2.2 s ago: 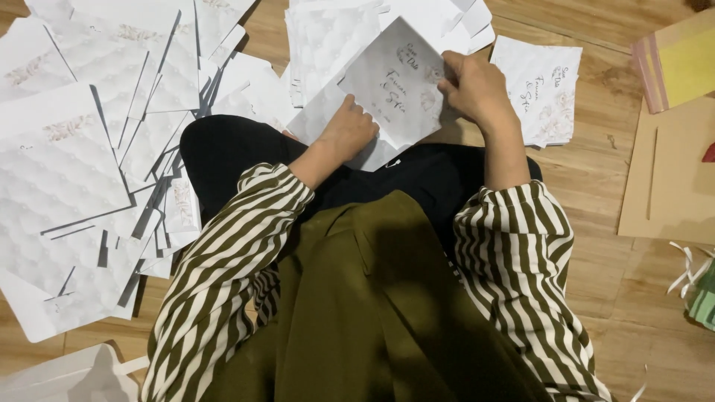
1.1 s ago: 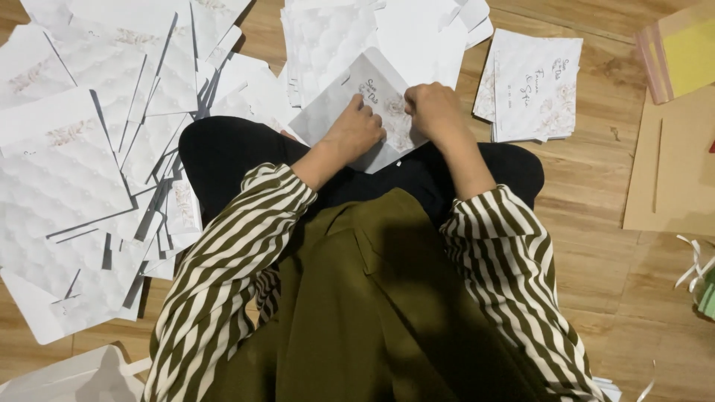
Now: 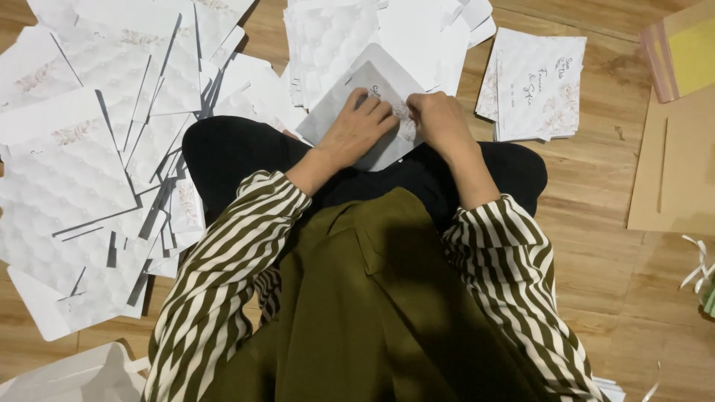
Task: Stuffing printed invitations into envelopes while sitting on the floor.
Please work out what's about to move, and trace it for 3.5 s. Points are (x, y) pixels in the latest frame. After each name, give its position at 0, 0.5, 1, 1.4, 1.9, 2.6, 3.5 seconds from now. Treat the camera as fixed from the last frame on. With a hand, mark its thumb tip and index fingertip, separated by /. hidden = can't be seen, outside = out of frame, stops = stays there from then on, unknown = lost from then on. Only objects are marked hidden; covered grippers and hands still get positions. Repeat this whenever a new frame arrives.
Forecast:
white quilted-pattern envelope: (352, 109) (384, 117) (368, 125) (373, 123) (374, 113) (368, 124) (363, 121)
printed floral invitation card: (398, 118) (414, 111) (404, 127) (407, 127) (416, 118) (406, 128) (405, 127)
left hand: (382, 121)/(391, 118) (345, 94)/(352, 92) (312, 85)/(309, 85) (314, 89)/(321, 81) (318, 110)/(322, 107) (316, 115)/(322, 108) (322, 114)/(330, 110)
right hand: (418, 117)/(414, 118) (428, 111)/(435, 114) (418, 126)/(419, 129) (425, 125)/(425, 123) (439, 121)/(440, 119) (428, 125)/(427, 123) (423, 120)/(425, 119)

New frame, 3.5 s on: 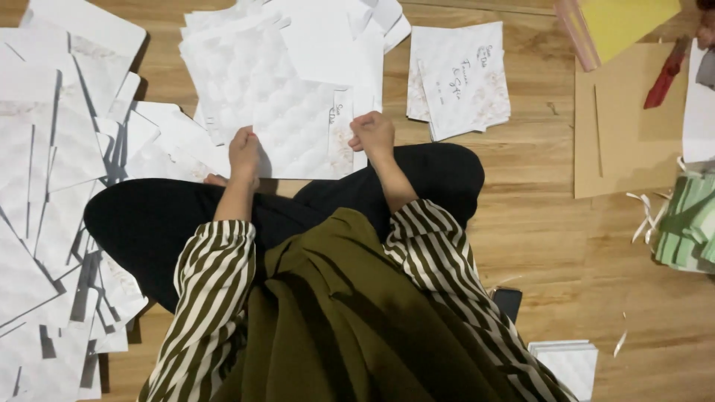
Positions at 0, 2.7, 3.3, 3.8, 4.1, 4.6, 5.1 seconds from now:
white quilted-pattern envelope: (304, 131) hidden hidden (15, 186) stops
white quilted-pattern envelope: hidden hidden hidden (275, 106) (276, 116) (293, 121) (310, 110)
printed floral invitation card: (464, 78) (464, 78) (464, 78) (464, 78) (464, 78) (464, 78) (473, 60)
right hand: (356, 122)/(358, 121) (371, 104)/(367, 101) (358, 114)/(354, 115) (470, 87)/(505, 65) (475, 121)/(519, 95) (477, 123)/(515, 109) (478, 103)/(503, 90)

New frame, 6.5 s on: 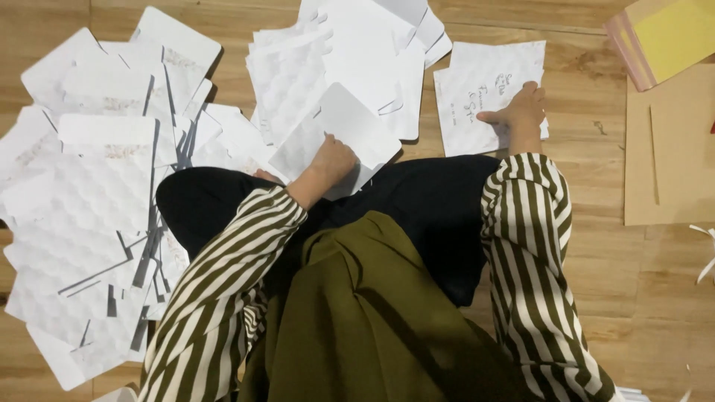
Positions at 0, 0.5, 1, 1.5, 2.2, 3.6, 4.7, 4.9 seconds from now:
white quilted-pattern envelope: (333, 142) (270, 165) (270, 165) (270, 165) (270, 165) (270, 165) (293, 137) (297, 137)
printed floral invitation card: (497, 95) (448, 86) (387, 90) (323, 100) (277, 108) (351, 150) (375, 90) (373, 91)
left hand: (335, 164)/(340, 160) (373, 114)/(365, 92) (320, 110)/(320, 109) (263, 97)/(267, 93) (220, 113)/(223, 105) (350, 99)/(352, 77) (332, 157)/(339, 148) (334, 155)/(336, 151)
right hand: (479, 121)/(525, 93) (497, 78)/(498, 68) (462, 78)/(461, 68) (389, 119)/(396, 107) (333, 125)/(331, 105) (388, 125)/(390, 115) (429, 104)/(424, 86) (433, 95)/(424, 79)

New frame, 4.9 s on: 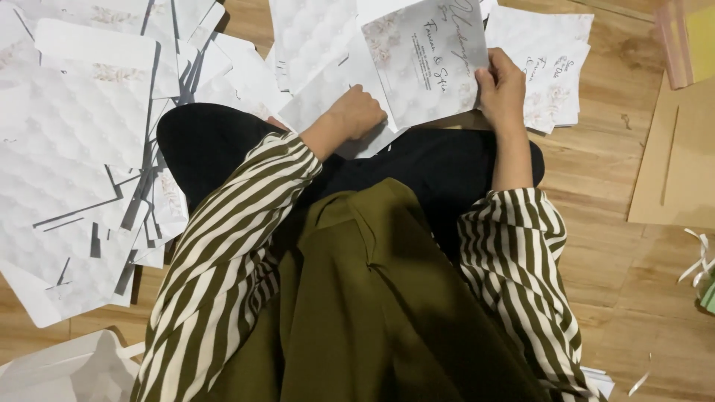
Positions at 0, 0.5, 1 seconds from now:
left hand: (363, 126)/(366, 122) (367, 123)/(371, 123) (377, 110)/(378, 90)
right hand: (483, 75)/(478, 57) (483, 71)/(478, 63) (488, 49)/(486, 39)

